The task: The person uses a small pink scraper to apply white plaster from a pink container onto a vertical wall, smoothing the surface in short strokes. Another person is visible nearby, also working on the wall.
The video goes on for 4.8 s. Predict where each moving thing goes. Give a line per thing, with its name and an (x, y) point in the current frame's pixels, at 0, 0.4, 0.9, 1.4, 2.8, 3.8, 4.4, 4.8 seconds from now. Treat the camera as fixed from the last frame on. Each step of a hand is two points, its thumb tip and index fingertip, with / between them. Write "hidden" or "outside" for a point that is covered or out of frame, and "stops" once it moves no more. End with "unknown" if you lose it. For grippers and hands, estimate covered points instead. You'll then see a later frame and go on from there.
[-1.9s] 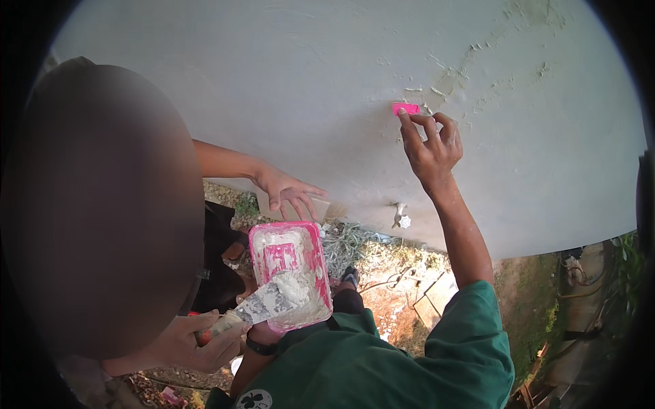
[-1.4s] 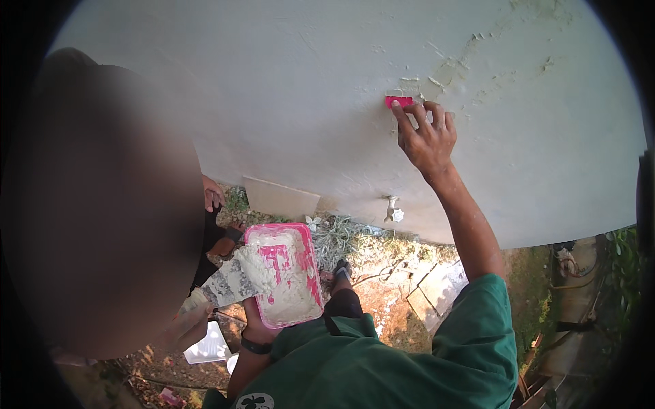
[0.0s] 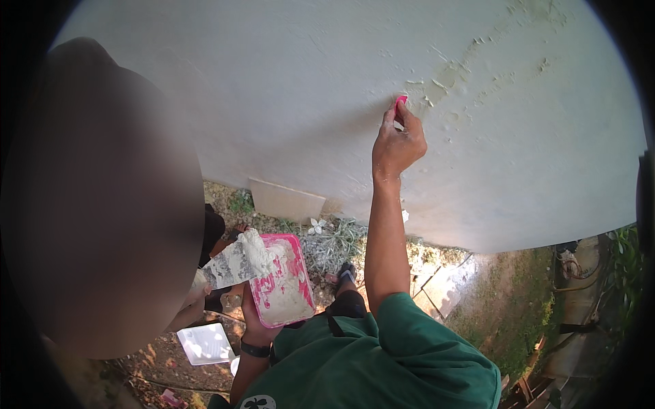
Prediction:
small pink scraper: (401, 102) (388, 106) (411, 113) (402, 93) (408, 132) (432, 163) (467, 148) (454, 209)
pink plaster container: (280, 279) (284, 278) (282, 279) (280, 277) (298, 277) (282, 263) (273, 261) (259, 266)
left hand: (246, 293)/(269, 271) (246, 279)/(276, 266) (247, 278)/(275, 266) (244, 278)/(273, 265) (266, 278)/(291, 266) (248, 270)/(280, 255) (242, 274)/(268, 255) (224, 266)/(255, 257)
right hand: (389, 110)/(397, 103) (387, 116)/(391, 108) (411, 120)/(417, 113) (394, 100)/(397, 94) (416, 140)/(412, 129) (436, 166)/(433, 159) (460, 152)/(469, 148) (450, 214)/(456, 209)

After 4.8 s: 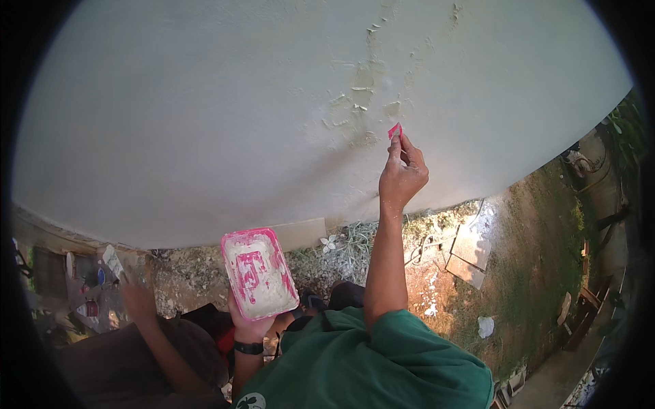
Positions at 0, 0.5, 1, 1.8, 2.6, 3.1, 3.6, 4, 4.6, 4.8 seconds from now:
small pink scraper: (395, 131) (398, 123) (380, 131) (362, 114) (370, 118) (344, 128) (354, 109) (373, 155) (382, 111) (377, 85)
pink plaster container: (259, 273) (237, 292) (237, 298) (304, 316) (324, 326) (322, 329) (332, 329) (337, 330) (338, 314) (337, 320)
left hand: (229, 284)/(253, 267) (215, 305)/(233, 286) (215, 314)/(230, 291) (275, 322)/(298, 305) (295, 335)/(315, 318) (291, 336)/(314, 319) (301, 334)/(326, 318) (308, 335)/(334, 318) (302, 321)/(335, 303) (303, 329)/(328, 309)
right hand: (394, 137)/(398, 130) (397, 131)/(398, 120) (378, 141)/(382, 130) (378, 119)/(364, 113) (373, 121)/(371, 118) (349, 138)/(345, 130) (365, 117)/(350, 110) (379, 159)/(376, 152) (392, 119)/(389, 110) (384, 95)/(377, 89)

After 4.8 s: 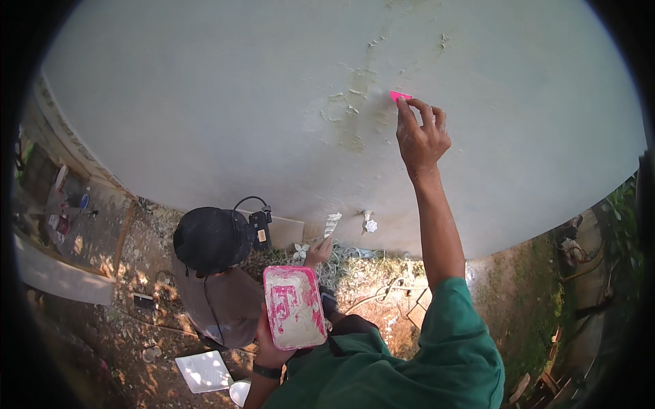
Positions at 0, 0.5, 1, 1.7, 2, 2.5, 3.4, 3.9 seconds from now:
small pink scraper: (400, 97) (407, 103) (404, 127) (395, 94) (396, 101) (392, 105) (382, 88) (393, 90)
left hand: (260, 304)/(290, 294) (264, 302)/(296, 293) (261, 303)/(295, 295) (269, 301)/(305, 296) stops
right hand: (405, 108)/(399, 100) (411, 116)/(409, 106) (406, 132)/(404, 126) (402, 110)/(393, 92) (402, 116)/(389, 98) (397, 115)/(394, 102) (391, 98)/(376, 88) (397, 100)/(392, 88)

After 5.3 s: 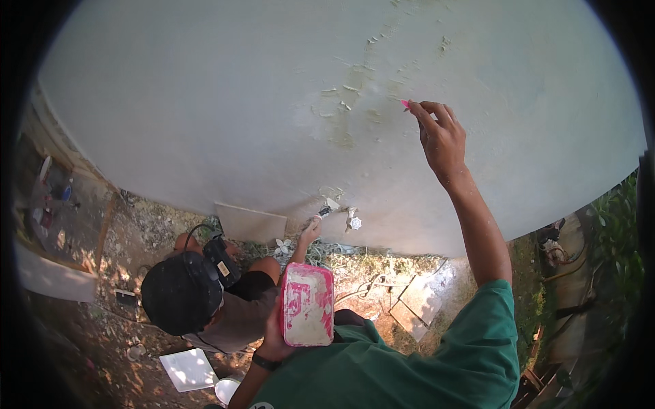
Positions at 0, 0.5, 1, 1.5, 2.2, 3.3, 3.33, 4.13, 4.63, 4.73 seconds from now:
small pink scraper: (406, 105) (411, 89) (405, 70) (415, 99) (416, 81) (419, 88) (425, 82) (414, 66) (432, 61) (416, 53)
pink plaster container: (308, 305) (310, 304) (313, 299) (308, 300) (308, 295) (301, 298) stops
left hand: (276, 295)/(310, 291) (279, 295)/(310, 291) (282, 289)/(316, 286) (276, 291)/(310, 287) (276, 285)/(310, 281) (269, 289)/(301, 281) (269, 288)/(301, 281) (268, 285)/(300, 279) stops
right hand: (422, 116)/(409, 103) (422, 104)/(407, 90) (422, 81)/(412, 72) (429, 105)/(423, 97) (427, 91)/(414, 78) (428, 94)/(423, 87) (431, 89)/(427, 82) (428, 80)/(418, 69) (436, 72)/(429, 62) (426, 66)/(418, 56)

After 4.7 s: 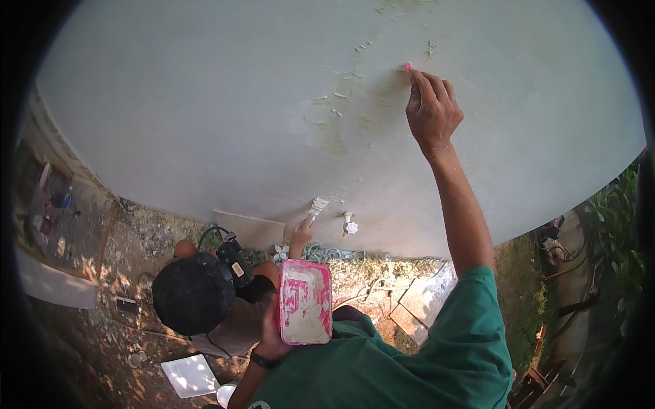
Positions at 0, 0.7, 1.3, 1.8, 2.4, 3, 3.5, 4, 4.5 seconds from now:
small pink scraper: (408, 69) (409, 112) (413, 85) (421, 81) (433, 82) (413, 82) (421, 85) (428, 72) (433, 82)
pink plaster container: (305, 302) (303, 299) (303, 297) (306, 289) (304, 288) stops
right hand: (418, 81)/(410, 71) (418, 109)/(412, 106) (423, 99)/(415, 87) (424, 92)/(424, 84) (438, 95)/(431, 84) (419, 92)/(414, 82) (427, 100)/(418, 85) (435, 78)/(436, 77) (439, 86)/(439, 79)

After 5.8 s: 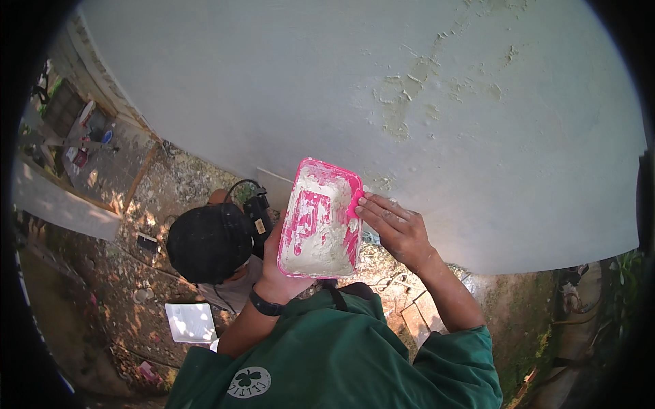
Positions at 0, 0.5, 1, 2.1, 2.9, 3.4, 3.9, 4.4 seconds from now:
small pink scraper: (356, 202) (381, 195) (357, 250) (397, 240) (388, 248) (366, 275) (337, 292) (342, 311)
pink plaster container: (320, 219) (330, 224) (343, 223) (363, 208) (371, 225) (355, 237) (353, 261) (334, 263)
left hand: (279, 219)/(318, 206) (288, 215)/(321, 205) (310, 216)/(337, 210) (327, 206)/(352, 194) (338, 226)/(360, 211) (320, 240)/(346, 231) (311, 248)/(354, 246) (305, 254)/(333, 247)
right hand: (379, 219)/(359, 207) (393, 210)/(384, 198) (376, 251)/(363, 243) (415, 248)/(403, 239) (408, 263)/(397, 250) (375, 277)/(367, 273) (353, 297)/(344, 292) (351, 307)/(339, 299)

